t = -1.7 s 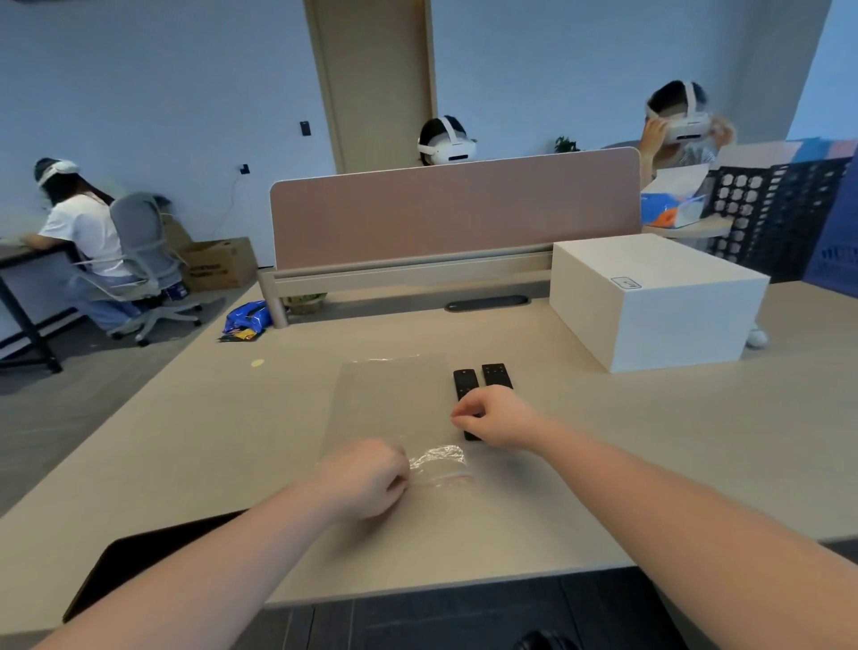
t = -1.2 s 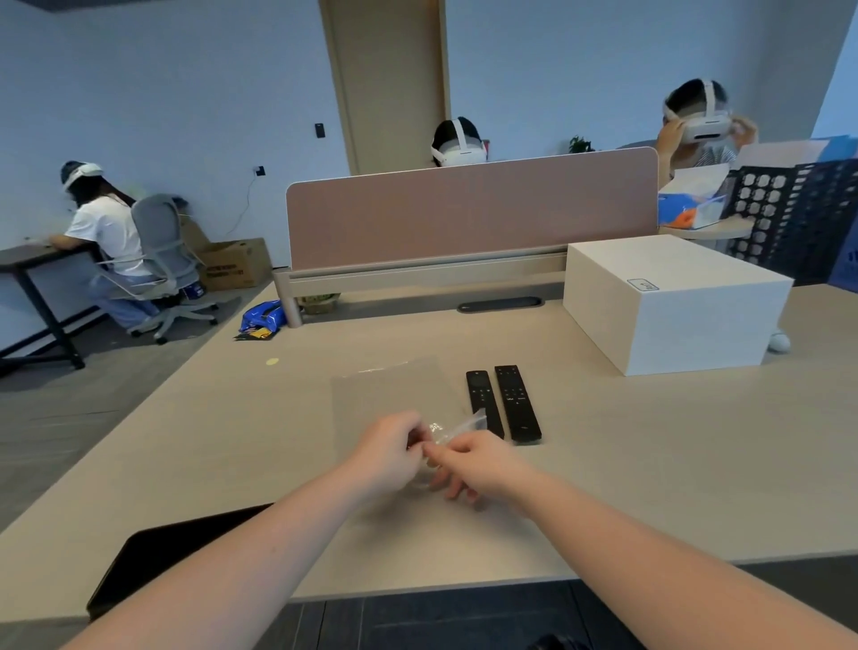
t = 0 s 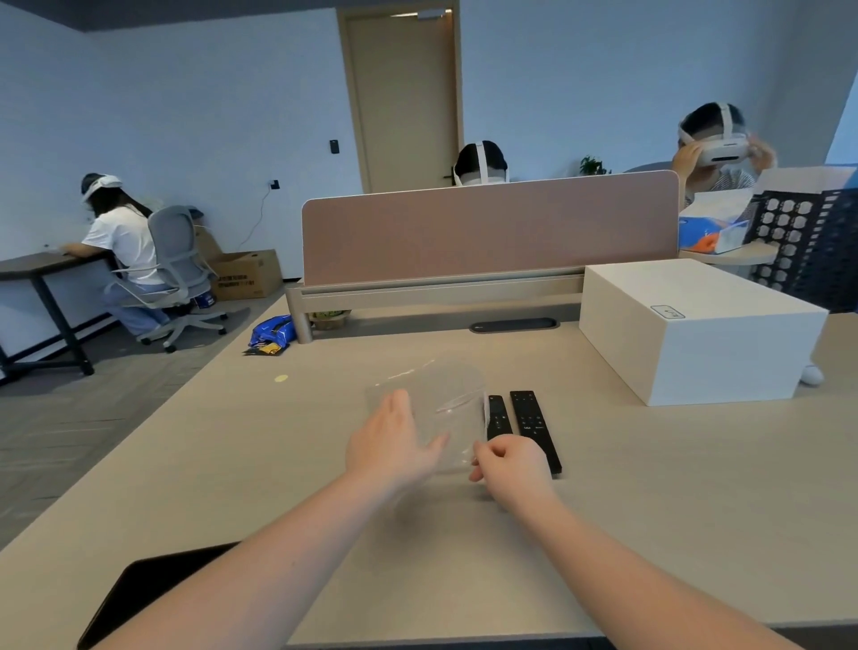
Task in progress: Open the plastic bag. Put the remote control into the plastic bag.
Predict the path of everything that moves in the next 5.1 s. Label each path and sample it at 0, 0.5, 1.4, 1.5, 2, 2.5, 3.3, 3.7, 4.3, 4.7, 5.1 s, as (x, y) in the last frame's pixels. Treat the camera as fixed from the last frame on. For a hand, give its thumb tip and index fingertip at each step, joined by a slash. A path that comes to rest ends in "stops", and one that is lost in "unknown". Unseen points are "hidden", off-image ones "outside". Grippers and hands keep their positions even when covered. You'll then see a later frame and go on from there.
clear plastic zip bag: (429, 420) (427, 416) (408, 442) (404, 441) (416, 399) (408, 406) (421, 426) (421, 427) (415, 429) stops
shorter black remote control: (499, 426) (499, 426) (494, 421) (494, 397) (440, 430) (441, 443) (422, 448) (410, 438) (408, 438) (419, 447) (409, 440)
longer black remote control: (535, 432) (535, 432) (535, 432) (535, 432) (535, 432) (535, 432) (535, 432) (536, 427) (506, 409) (502, 453) (449, 439)
left hand: (441, 427)/(408, 415) (356, 400)/(352, 410) (375, 442)/(370, 448) (367, 437)/(362, 443) (378, 383)/(378, 395) (437, 413)/(438, 418) (420, 419)/(419, 426) (425, 436)/(427, 439) (418, 429)/(413, 451) (419, 419)/(415, 434) (420, 426)/(416, 441)
right hand: (485, 445)/(481, 469) (489, 452)/(494, 479) (510, 448)/(521, 447) (508, 429)/(517, 426) (472, 449)/(470, 447) (440, 451)/(440, 457) (522, 419)/(525, 440) (537, 452)/(545, 436) (523, 425)/(516, 418) (526, 465)/(518, 466) (463, 458)/(465, 452)

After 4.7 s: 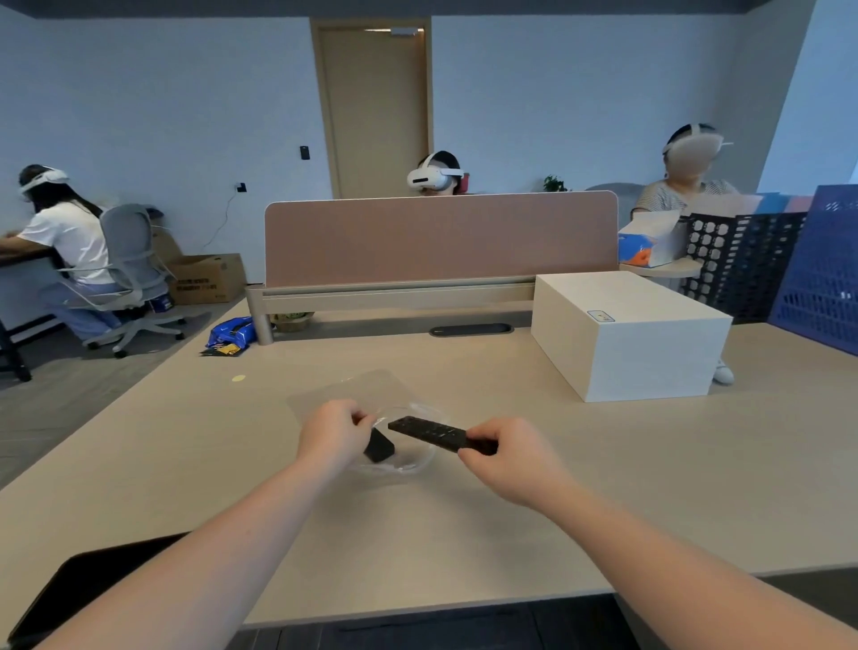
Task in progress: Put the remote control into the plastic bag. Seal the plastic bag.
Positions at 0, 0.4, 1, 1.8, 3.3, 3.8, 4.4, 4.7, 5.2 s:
shorter black remote control: (370, 438) (361, 431) (356, 430) (352, 427) (345, 439) (350, 439) (345, 436) stops
longer black remote control: (441, 436) (390, 425) (375, 413) (367, 407) (355, 413) (366, 409) (361, 409) stops
left hand: (371, 411)/(367, 426) (371, 418)/(368, 432) (366, 423)/(361, 436) (350, 478)/(361, 456) (309, 495)/(320, 503) (294, 522)/(312, 499) (330, 469)/(312, 489) (331, 467)/(316, 483) (319, 473)/(319, 488)
right hand: (465, 449)/(459, 451) (412, 448)/(414, 443) (411, 453)/(409, 439) (458, 442)/(432, 409) (373, 451)/(354, 440) (373, 439)/(362, 441) (342, 457)/(352, 465) (339, 460)/(343, 466) (341, 472)/(356, 479)

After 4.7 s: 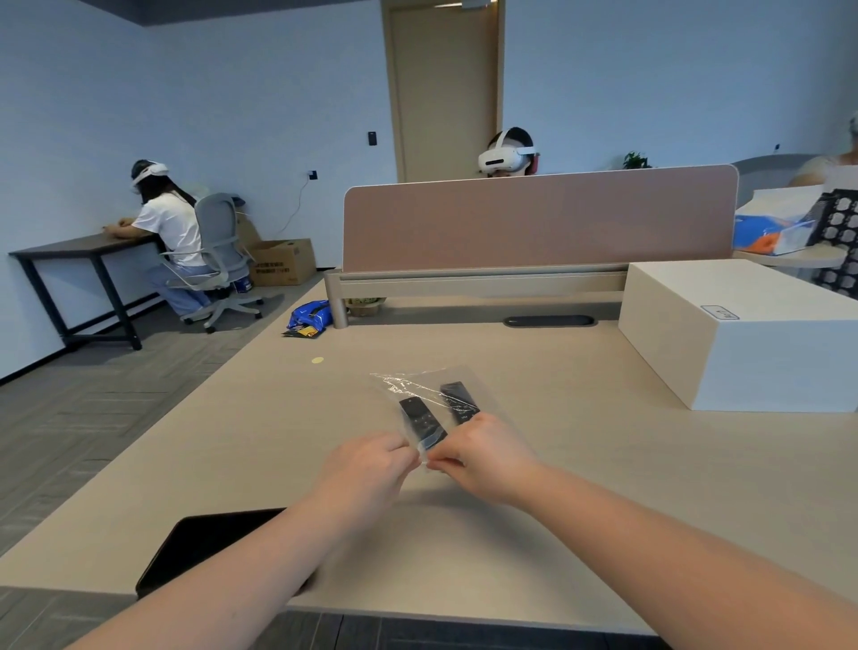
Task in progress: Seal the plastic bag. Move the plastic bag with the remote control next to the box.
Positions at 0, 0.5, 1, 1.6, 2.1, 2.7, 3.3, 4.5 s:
longer black remote control: (465, 409) (464, 409) (463, 409) (463, 410) (463, 411) (461, 412) (461, 412) (461, 428)
left hand: (416, 460)/(399, 474) (403, 465)/(402, 478) (404, 462)/(400, 474) (395, 456)/(394, 468) (392, 454)/(384, 468) (416, 459)/(409, 471) (417, 456)/(413, 471) (418, 487)/(397, 487)
right hand: (424, 453)/(426, 459) (424, 465)/(439, 473) (421, 463)/(441, 476) (452, 479)/(455, 478) (464, 472)/(460, 476) (458, 488)/(460, 482) (439, 483)/(454, 482) (547, 441)/(551, 449)

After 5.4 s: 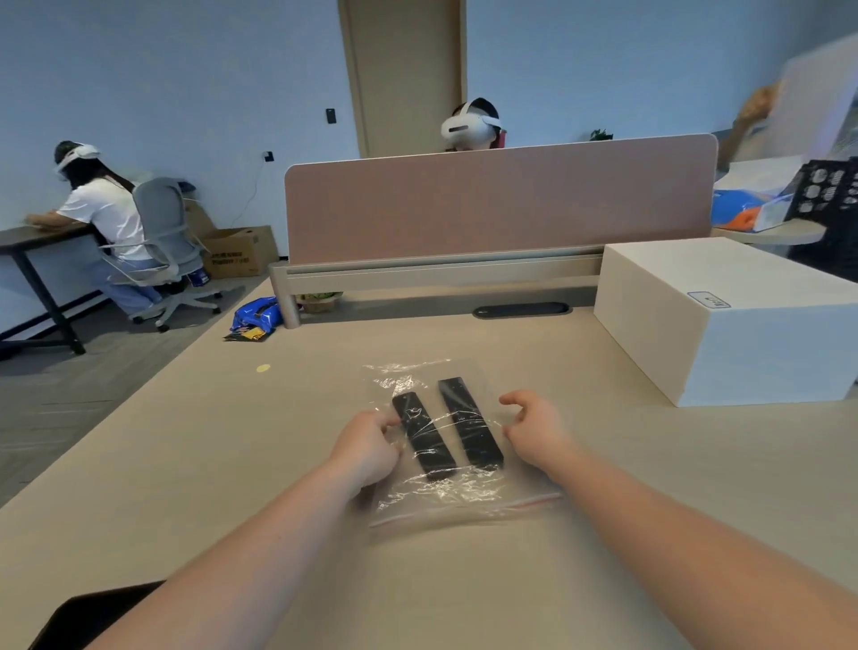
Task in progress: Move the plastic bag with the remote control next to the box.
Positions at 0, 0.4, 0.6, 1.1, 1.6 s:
clear plastic zip bag: (450, 442) (525, 402) (547, 385) (558, 360) (558, 359)
shorter black remote control: (424, 436) (505, 394) (529, 375) (548, 348) (549, 343)
longer black remote control: (471, 423) (545, 387) (567, 371) (583, 344) (584, 341)
left hand: (401, 440)/(402, 423) (483, 396)/(474, 393) (506, 375)/(496, 374) (522, 353)/(514, 349) (519, 357)/(506, 341)
right hand: (515, 426)/(500, 401) (584, 388)/(576, 372) (612, 375)/(600, 357) (624, 351)/(616, 341) (625, 361)/(620, 356)

